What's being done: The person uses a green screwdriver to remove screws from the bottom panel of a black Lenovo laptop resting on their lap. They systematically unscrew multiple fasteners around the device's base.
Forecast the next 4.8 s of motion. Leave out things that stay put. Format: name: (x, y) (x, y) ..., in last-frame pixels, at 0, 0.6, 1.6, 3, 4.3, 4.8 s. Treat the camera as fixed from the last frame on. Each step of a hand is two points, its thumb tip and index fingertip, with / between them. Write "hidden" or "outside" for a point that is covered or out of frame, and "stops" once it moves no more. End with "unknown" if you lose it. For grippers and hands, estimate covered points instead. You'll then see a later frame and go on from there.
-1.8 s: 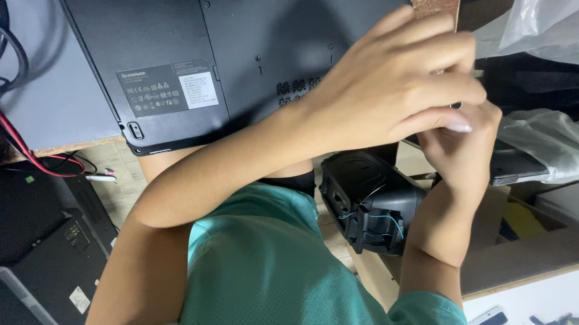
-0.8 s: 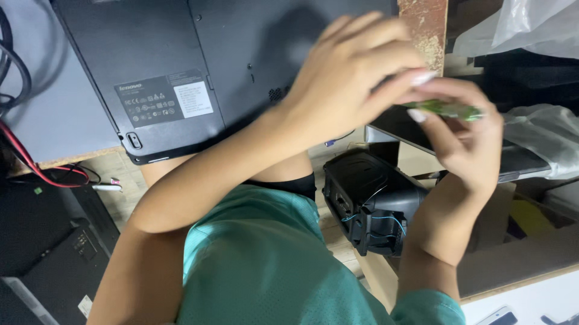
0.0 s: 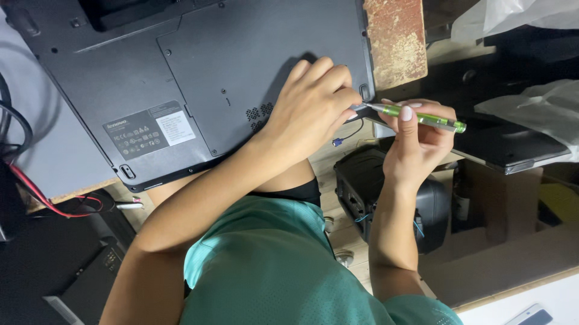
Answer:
green screwdriver: (414, 116) (390, 137) (407, 137) outside outside outside
black Lenovo laptop: (213, 68) (213, 68) (213, 68) (211, 55) (211, 53) (210, 49)
left hand: (353, 115)/(351, 104) (358, 96)/(352, 106) (361, 100)/(355, 101) (349, 111)/(349, 122) (184, 51)/(151, 43) (189, 49)/(169, 28)
right hand: (407, 108)/(414, 110) (388, 124)/(366, 112) (420, 124)/(389, 102) outside outside outside

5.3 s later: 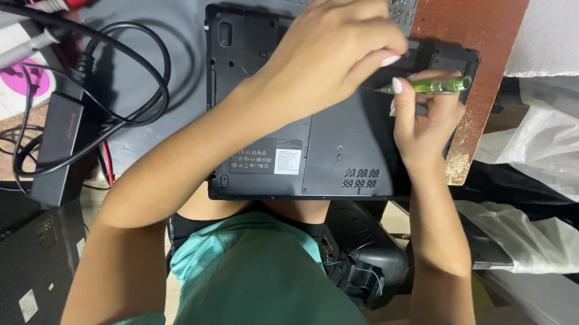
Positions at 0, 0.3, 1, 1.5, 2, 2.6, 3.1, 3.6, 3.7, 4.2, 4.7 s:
green screwdriver: (421, 87) hidden hidden hidden hidden (422, 100) (412, 95) (389, 93) (384, 95) hidden hidden
left hand: (392, 52)/(390, 59) (451, 76)/(446, 82) (427, 68)/(397, 73) (447, 92)/(427, 94) (428, 87)/(422, 100) (288, 178)/(286, 170) (296, 169)/(295, 161) (330, 118)/(331, 111) (342, 98)/(341, 95) (376, 77)/(381, 78) (373, 90)/(376, 97)
right hand: (401, 81)/(412, 83) (405, 90)/(407, 87) (386, 92)/(402, 89) (425, 109)/(438, 115) (406, 97)/(434, 113) (408, 106)/(409, 87) (401, 95)/(411, 99) (406, 108)/(425, 119) (432, 118)/(430, 132) (404, 109)/(414, 114) (419, 114)/(416, 134)

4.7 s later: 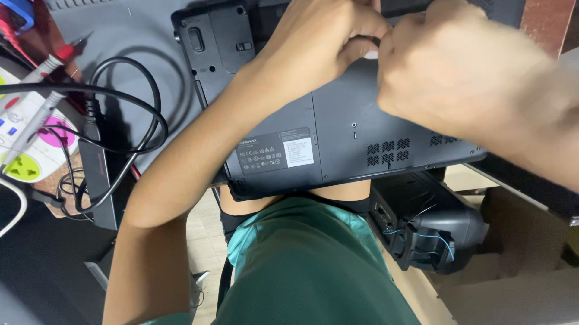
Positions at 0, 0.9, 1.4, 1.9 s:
left hand: (372, 46)/(376, 55) (379, 43)/(396, 45) (380, 51)/(382, 54) (388, 51)/(408, 59)
right hand: (440, 61)/(439, 87) (390, 37)/(405, 49) (429, 46)/(427, 65) (388, 42)/(403, 54)

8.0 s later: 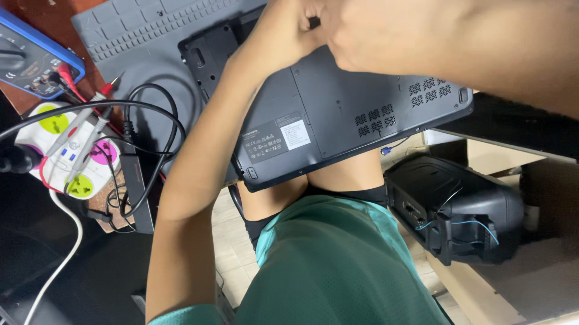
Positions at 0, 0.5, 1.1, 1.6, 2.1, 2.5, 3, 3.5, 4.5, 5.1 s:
left hand: (333, 28)/(314, 40) (350, 23)/(337, 28) (362, 24)/(329, 33) (349, 24)/(354, 35) (356, 30)/(331, 39) (335, 22)/(349, 29) (341, 19)/(321, 37) (365, 33)/(336, 29) (316, 29)/(309, 28) (355, 32)/(356, 28)

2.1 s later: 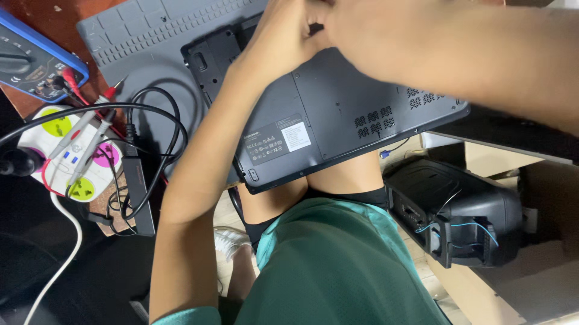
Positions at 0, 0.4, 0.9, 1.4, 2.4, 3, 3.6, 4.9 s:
left hand: (352, 36)/(328, 44) (332, 29)/(346, 35) (338, 25)/(319, 43) (361, 39)/(333, 35) (313, 35)/(307, 34) (351, 38)/(352, 34) (349, 46)/(330, 44) (358, 42)/(342, 41)
right hand: (392, 29)/(389, 42) (371, 26)/(384, 42) (380, 16)/(387, 32) (376, 33)/(372, 40) (364, 24)/(373, 36) (366, 21)/(369, 16) (367, 25)/(370, 24) (360, 7)/(393, 23)

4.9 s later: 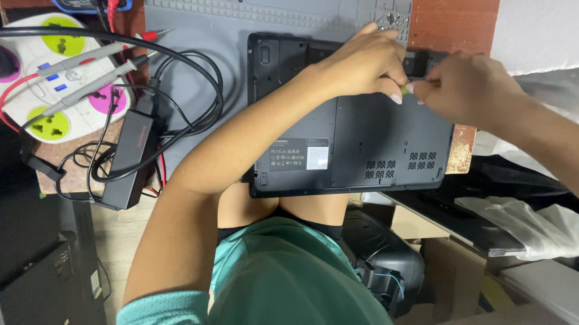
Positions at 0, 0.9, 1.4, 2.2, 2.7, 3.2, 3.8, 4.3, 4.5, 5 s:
green screwdriver: (410, 88) (402, 90) (394, 83) (394, 85) (399, 88) (406, 94) (405, 93) (408, 89) (408, 88) (396, 82)
left hand: (403, 106)/(390, 99) (395, 99)/(394, 99) (393, 110)/(382, 97) (391, 111)/(382, 99) (395, 108)/(386, 93) (408, 114)/(399, 99) (401, 106)/(406, 94) (403, 98)/(402, 94) (403, 94)/(402, 94) (401, 105)/(389, 94)
right hand: (416, 83)/(430, 105) (413, 85)/(440, 110) (438, 87)/(424, 93) (445, 87)/(426, 90) (445, 92)/(432, 91) (409, 92)/(428, 94) (413, 88)/(429, 103) (416, 75)/(441, 101) (418, 73)/(444, 103) (425, 89)/(409, 80)

